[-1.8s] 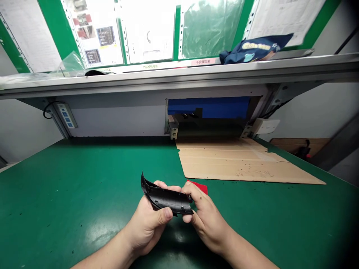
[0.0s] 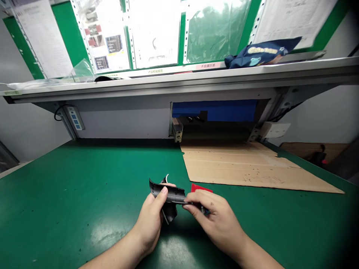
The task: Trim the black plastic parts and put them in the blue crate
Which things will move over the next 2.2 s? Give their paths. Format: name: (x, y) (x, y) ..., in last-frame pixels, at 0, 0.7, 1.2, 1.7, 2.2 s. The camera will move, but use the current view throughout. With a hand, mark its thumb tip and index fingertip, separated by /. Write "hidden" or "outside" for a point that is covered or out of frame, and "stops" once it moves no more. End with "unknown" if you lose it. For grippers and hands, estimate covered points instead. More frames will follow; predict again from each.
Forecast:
pair of curved black plastic shells: (168, 197) (170, 201) (171, 203) (173, 204) (172, 195)
blue craft knife: (205, 211) (229, 197) (233, 201) (223, 206) (210, 212)
left hand: (164, 186)/(173, 187) (168, 189)/(176, 190) (170, 194)/(178, 195) (168, 192)/(178, 192) (163, 187)/(168, 178)
right hand: (185, 204)/(185, 205) (182, 207)/(193, 207) (183, 212)/(194, 212) (194, 218)/(190, 207) (192, 203)/(190, 205)

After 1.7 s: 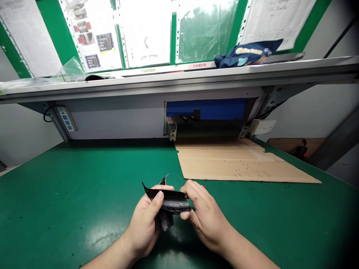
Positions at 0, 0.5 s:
pair of curved black plastic shells: (167, 202) (165, 193)
blue craft knife: (214, 201) (202, 207)
left hand: (161, 190)/(171, 189) (157, 185)/(162, 176)
right hand: (186, 214)/(183, 203) (184, 200)/(183, 202)

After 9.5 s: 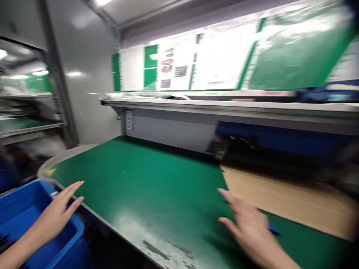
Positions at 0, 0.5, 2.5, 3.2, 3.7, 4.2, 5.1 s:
red and grey sanding pad: hidden (260, 219) (311, 212) (285, 236) (267, 229) (266, 235) (263, 245)
blue craft knife: (273, 229) (278, 204) (308, 215) (287, 218) (286, 225) (279, 228) (317, 250)
left hand: (83, 197)/(85, 181) (217, 238)/(213, 211) (135, 241)/(135, 236) (251, 218)/(250, 209) (250, 210)/(253, 217) (275, 253)/(266, 217) (266, 238)/(286, 254)
right hand: (220, 214)/(216, 195) (276, 206)/(270, 198) (322, 220)/(305, 215) (305, 221)/(298, 219) (295, 222)/(291, 220) (285, 224)/(283, 221) (292, 232)/(288, 224)

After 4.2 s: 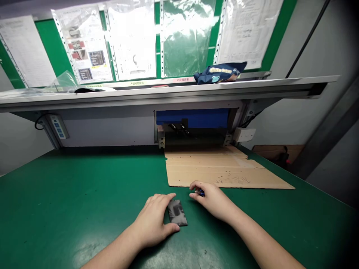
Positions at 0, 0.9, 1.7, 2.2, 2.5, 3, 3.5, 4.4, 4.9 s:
red and grey sanding pad: (177, 213) (178, 223) (174, 219) (174, 219) (174, 219) (174, 219) (175, 217) (168, 197) (165, 199)
blue craft knife: (200, 193) (219, 199) (220, 202) (227, 206) (235, 215) (233, 213) stops
set of glossy black molded parts: (178, 129) (178, 129) (178, 129) (178, 132) (176, 144) (132, 179) (138, 206) (137, 214) (141, 219)
thin black plastic sprue: hidden hidden hidden hidden (188, 138) (116, 175) (123, 196) (129, 201) (134, 207)
left hand: (179, 230)/(176, 196) (173, 219)/(187, 226) (196, 176)/(191, 169) (189, 132)/(187, 134) (184, 156)/(181, 150) (128, 177)/(137, 171) (133, 187)/(146, 184) (139, 195)/(137, 216) (145, 200)/(142, 226)
right hand: (192, 193)/(192, 191) (197, 198)/(196, 192) (201, 202)/(202, 193) (207, 203)/(206, 192) (208, 205)/(205, 191) (186, 212)/(177, 199) (176, 225)/(162, 209) (165, 191)/(158, 185) (153, 204)/(157, 194)

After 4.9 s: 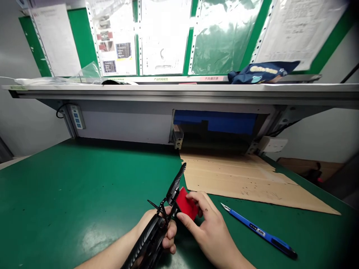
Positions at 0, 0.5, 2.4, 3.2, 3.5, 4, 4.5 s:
red and grey sanding pad: (187, 204) (182, 207) (182, 207) (188, 224) (201, 205) (195, 208) (199, 207)
set of glossy black molded parts: (159, 220) (154, 223) hidden (171, 224) (171, 227) (172, 228) (175, 228)
right hand: (182, 210)/(185, 199) (194, 215)/(179, 205) (195, 225)/(178, 212) (189, 213)/(186, 217) (200, 203)/(194, 200) (198, 210)/(185, 210) (197, 209)/(186, 206)

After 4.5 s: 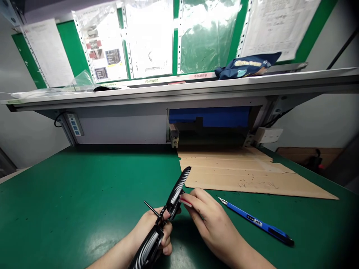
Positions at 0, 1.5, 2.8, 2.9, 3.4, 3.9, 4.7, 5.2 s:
red and grey sanding pad: (187, 202) (192, 211) (192, 211) (192, 211) (192, 211) (192, 211) (192, 211) hidden
set of glossy black molded parts: (161, 222) (187, 264) (155, 205) (160, 207) (185, 231) (181, 215) hidden hidden
thin black plastic sprue: (156, 213) hidden (159, 197) (162, 204) (172, 219) (165, 194) (147, 205) hidden
left hand: (171, 207)/(180, 211) outside (148, 185)/(147, 198) (151, 188)/(150, 203) (163, 201)/(161, 218) (173, 207)/(169, 206) (145, 183)/(151, 197) (146, 190)/(147, 176)
right hand: (190, 204)/(180, 203) outside (196, 248)/(185, 216) (196, 222)/(188, 205) (210, 221)/(200, 219) (185, 221)/(180, 205) unknown

